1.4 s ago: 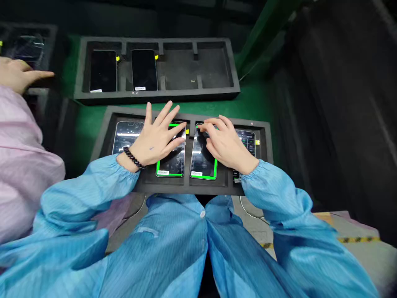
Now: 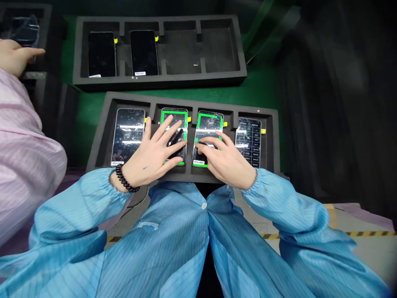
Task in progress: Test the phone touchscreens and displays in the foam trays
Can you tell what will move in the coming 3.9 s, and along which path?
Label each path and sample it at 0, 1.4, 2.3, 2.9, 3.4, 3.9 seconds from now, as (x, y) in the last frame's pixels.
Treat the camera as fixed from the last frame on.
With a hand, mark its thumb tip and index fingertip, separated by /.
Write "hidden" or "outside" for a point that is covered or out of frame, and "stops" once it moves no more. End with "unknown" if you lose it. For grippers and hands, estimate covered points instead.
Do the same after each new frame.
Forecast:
left hand: (182, 158)/(189, 141) (176, 177)/(189, 159) (171, 186)/(185, 164) (169, 153)/(178, 133) (180, 143)/(186, 128) (184, 167)/(190, 150)
right hand: (210, 157)/(194, 150) (218, 152)/(200, 150) (221, 142)/(203, 140) (210, 148)/(194, 143) (211, 139)/(197, 135) (232, 151)/(218, 146)

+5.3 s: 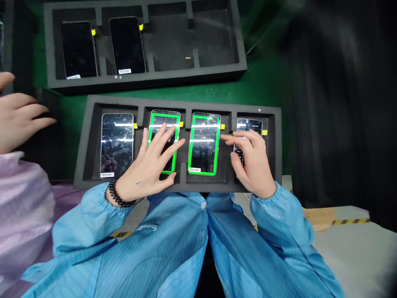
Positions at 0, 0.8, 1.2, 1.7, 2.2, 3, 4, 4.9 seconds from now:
left hand: (174, 169)/(185, 139) (150, 187)/(167, 168) (160, 202)/(175, 176) (139, 168)/(148, 143) (137, 152)/(148, 137) (112, 139)/(130, 118) (123, 138)/(135, 120) (122, 137)/(135, 120)
right hand: (234, 152)/(222, 142) (236, 136)/(222, 125) (235, 141)/(224, 133) (238, 139)/(230, 134) (234, 136)/(225, 131) (215, 164)/(199, 163) (195, 173)/(183, 148) (208, 155)/(192, 150)

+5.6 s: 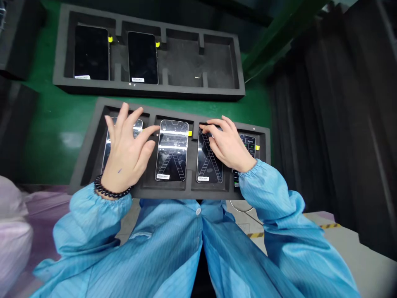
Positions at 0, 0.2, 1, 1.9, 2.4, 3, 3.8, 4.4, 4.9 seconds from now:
left hand: (152, 142)/(160, 127) (144, 142)/(152, 126) (143, 142)/(152, 125) (144, 142)/(151, 126) (143, 141)/(152, 127) (143, 141)/(152, 127) (136, 137)/(151, 129) (135, 139)/(150, 128) (136, 139)/(148, 128)
right hand: (213, 137)/(200, 133) (217, 148)/(204, 143) (230, 183)/(216, 176) (232, 142)/(223, 137) (224, 164)/(209, 157) (217, 186)/(199, 183) (193, 144)/(181, 142) (173, 181)/(159, 179) (179, 143)/(163, 142)

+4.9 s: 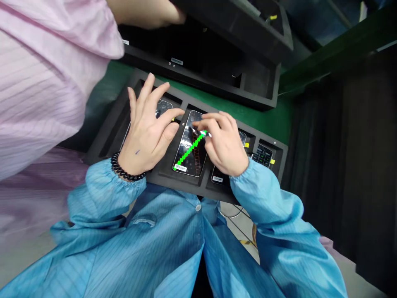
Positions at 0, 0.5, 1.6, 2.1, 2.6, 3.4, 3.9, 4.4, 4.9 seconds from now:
left hand: (176, 125)/(185, 116) (175, 125)/(185, 117) (163, 115)/(169, 111) (168, 116)/(173, 112) (174, 120)/(180, 114) (171, 116)/(170, 110) (172, 118)/(171, 111) stops
right hand: (209, 140)/(194, 134) (204, 131)/(193, 126) (213, 192)/(197, 186) (250, 162)/(239, 156) (260, 151)/(253, 144) (244, 175)/(230, 166) (229, 199)/(214, 195) (242, 148)/(231, 135) (257, 160)/(248, 146)

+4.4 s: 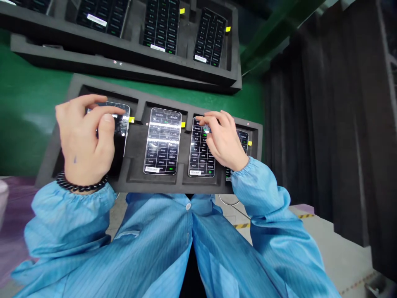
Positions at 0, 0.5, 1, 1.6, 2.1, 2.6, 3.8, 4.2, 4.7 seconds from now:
black foam tray with four phones: (171, 141) (171, 141) (171, 141) (171, 141) (185, 146) (191, 144) (200, 142) (194, 142) (194, 142)
left hand: (111, 118)/(123, 111) (113, 118)/(124, 112) (156, 141)/(165, 125) (154, 138)/(163, 119) (90, 130)/(99, 108) (78, 164)/(55, 144) (123, 192)/(69, 161) (79, 147)/(53, 130) (100, 182)/(107, 151)
right hand: (211, 135)/(197, 124) (229, 144)/(216, 132) (229, 151)/(219, 140) (231, 152)/(223, 144) (215, 143)/(202, 137) (216, 165)/(213, 163) (245, 149)/(244, 144) (242, 148)/(241, 146) (241, 148)/(240, 146)

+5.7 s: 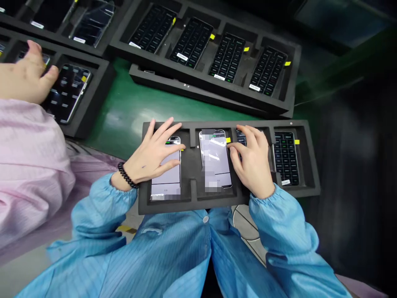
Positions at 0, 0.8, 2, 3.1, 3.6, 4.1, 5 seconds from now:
left hand: (181, 162)/(185, 149) (186, 159)/(181, 146) (185, 167)/(181, 157) (129, 173)/(146, 151) (148, 176)/(159, 149) (165, 163)/(175, 147) (148, 223)/(153, 194)
right hand: (233, 147)/(226, 149) (233, 144)/(222, 138) (234, 152)/(221, 148) (243, 168)/(233, 157) (228, 169)/(220, 156) (229, 158)/(220, 147) (220, 201)/(212, 202)

